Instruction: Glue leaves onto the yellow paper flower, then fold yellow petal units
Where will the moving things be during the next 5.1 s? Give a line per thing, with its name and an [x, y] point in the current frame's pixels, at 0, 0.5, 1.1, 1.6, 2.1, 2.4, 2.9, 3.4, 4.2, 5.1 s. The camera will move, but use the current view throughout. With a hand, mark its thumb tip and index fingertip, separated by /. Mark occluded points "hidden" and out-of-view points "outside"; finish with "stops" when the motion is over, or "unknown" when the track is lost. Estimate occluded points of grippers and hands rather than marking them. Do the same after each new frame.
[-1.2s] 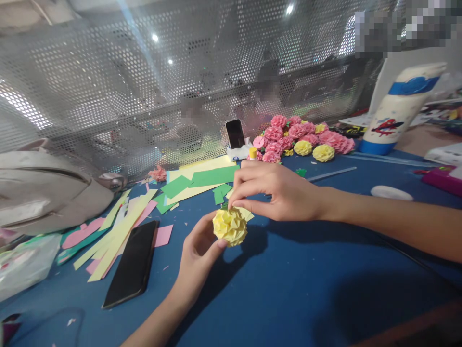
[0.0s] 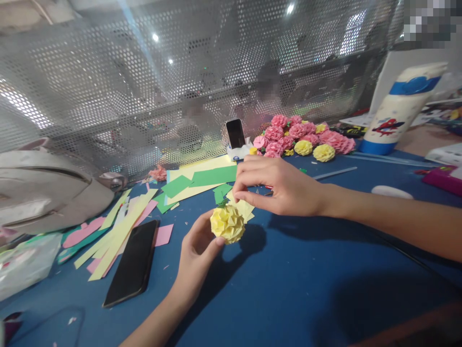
right hand: [237, 195]/[240, 202] [238, 206]/[248, 201] [238, 202]/[241, 203] [236, 200]/[242, 200] [238, 193]/[236, 195] [238, 196]/[239, 196] [244, 196]/[249, 199] [241, 199]/[243, 201] [238, 197]/[238, 201] [238, 194]/[240, 198]

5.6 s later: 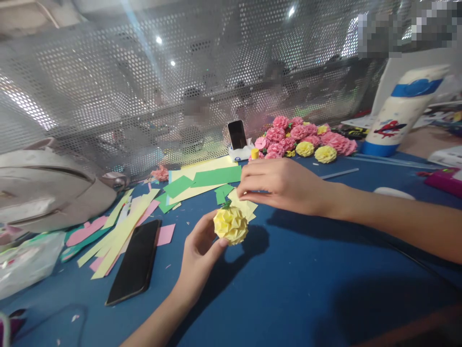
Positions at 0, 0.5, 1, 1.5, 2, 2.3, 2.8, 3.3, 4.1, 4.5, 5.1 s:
yellow paper flower with green leaf: [231, 225] [231, 225] [231, 225] [231, 225] [232, 226] [232, 225] [231, 225] [232, 226] [234, 228] [239, 231] [234, 227]
left hand: [229, 234]/[226, 212] [228, 234]/[226, 213] [228, 234]/[225, 213] [228, 234]/[226, 213] [229, 235]/[226, 214] [228, 235]/[225, 213] [229, 236]/[225, 213] [229, 235]/[225, 214] [233, 238]/[229, 215] [236, 242]/[232, 218] [233, 235]/[228, 215]
right hand: [242, 194]/[243, 199] [237, 182]/[245, 183] [240, 197]/[238, 197] [240, 185]/[242, 188] [240, 198]/[240, 199] [246, 203]/[249, 204] [256, 224]/[260, 224] [242, 211]/[249, 212] [232, 200]/[220, 195] [234, 194]/[222, 190] [245, 202]/[251, 197]

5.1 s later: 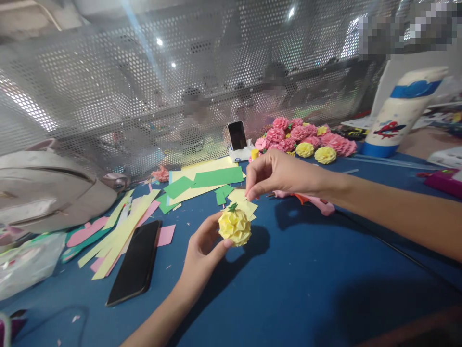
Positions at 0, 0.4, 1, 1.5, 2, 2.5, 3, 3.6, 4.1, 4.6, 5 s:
yellow paper flower with green leaf: [235, 227] [233, 227] [234, 227] [234, 226] [234, 226] [234, 226] [234, 227] [234, 228] [227, 222] [213, 214] [218, 215]
left hand: [233, 236]/[229, 215] [231, 236]/[228, 215] [232, 236]/[228, 215] [233, 235]/[229, 215] [232, 235]/[228, 215] [232, 235]/[227, 214] [233, 235]/[228, 215] [232, 235]/[229, 216] [225, 234]/[221, 211] [213, 225]/[206, 205] [220, 227]/[209, 207]
right hand: [245, 202]/[251, 197] [245, 191]/[245, 196] [246, 196]/[257, 193] [250, 200]/[262, 193] [247, 190]/[248, 193] [249, 199]/[263, 187] [251, 192]/[250, 193] [246, 193]/[254, 192] [249, 205]/[258, 197] [246, 167]/[262, 161] [277, 110]/[291, 117]

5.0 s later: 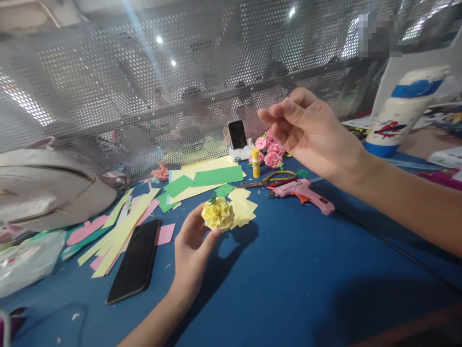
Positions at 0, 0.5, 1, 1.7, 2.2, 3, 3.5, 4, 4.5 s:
yellow paper flower with green leaf: [218, 214] [223, 219] stops
left hand: [219, 226]/[209, 206] [225, 232]/[215, 209] stops
right hand: [278, 108]/[291, 115] [242, 197]/[237, 202] [242, 203]/[236, 207] [242, 205]/[238, 209] [241, 201]/[237, 206] [240, 206]/[244, 206] [234, 204]/[236, 206] [234, 191]/[238, 193] [235, 193]/[242, 191]

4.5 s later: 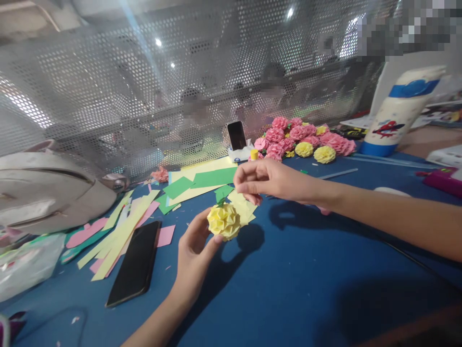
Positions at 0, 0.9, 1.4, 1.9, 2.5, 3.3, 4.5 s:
right hand: [235, 195]/[241, 192] [245, 217]/[240, 221] unknown

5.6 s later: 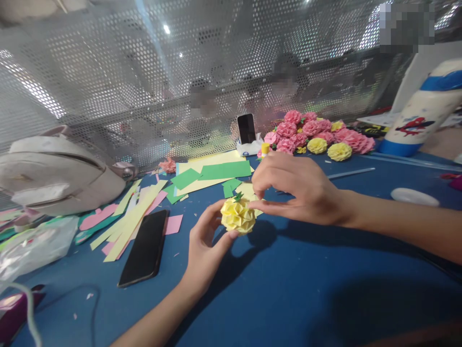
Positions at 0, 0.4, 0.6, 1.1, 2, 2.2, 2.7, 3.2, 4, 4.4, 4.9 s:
right hand: [253, 198]/[260, 198] [250, 202]/[247, 200] [249, 201]/[247, 201] [249, 198]/[249, 200] [247, 202]/[247, 200] [248, 200]/[250, 201] [252, 194]/[264, 193] [249, 193]/[257, 183] [251, 200]/[268, 198] [253, 197]/[266, 201] [257, 155]/[269, 172]

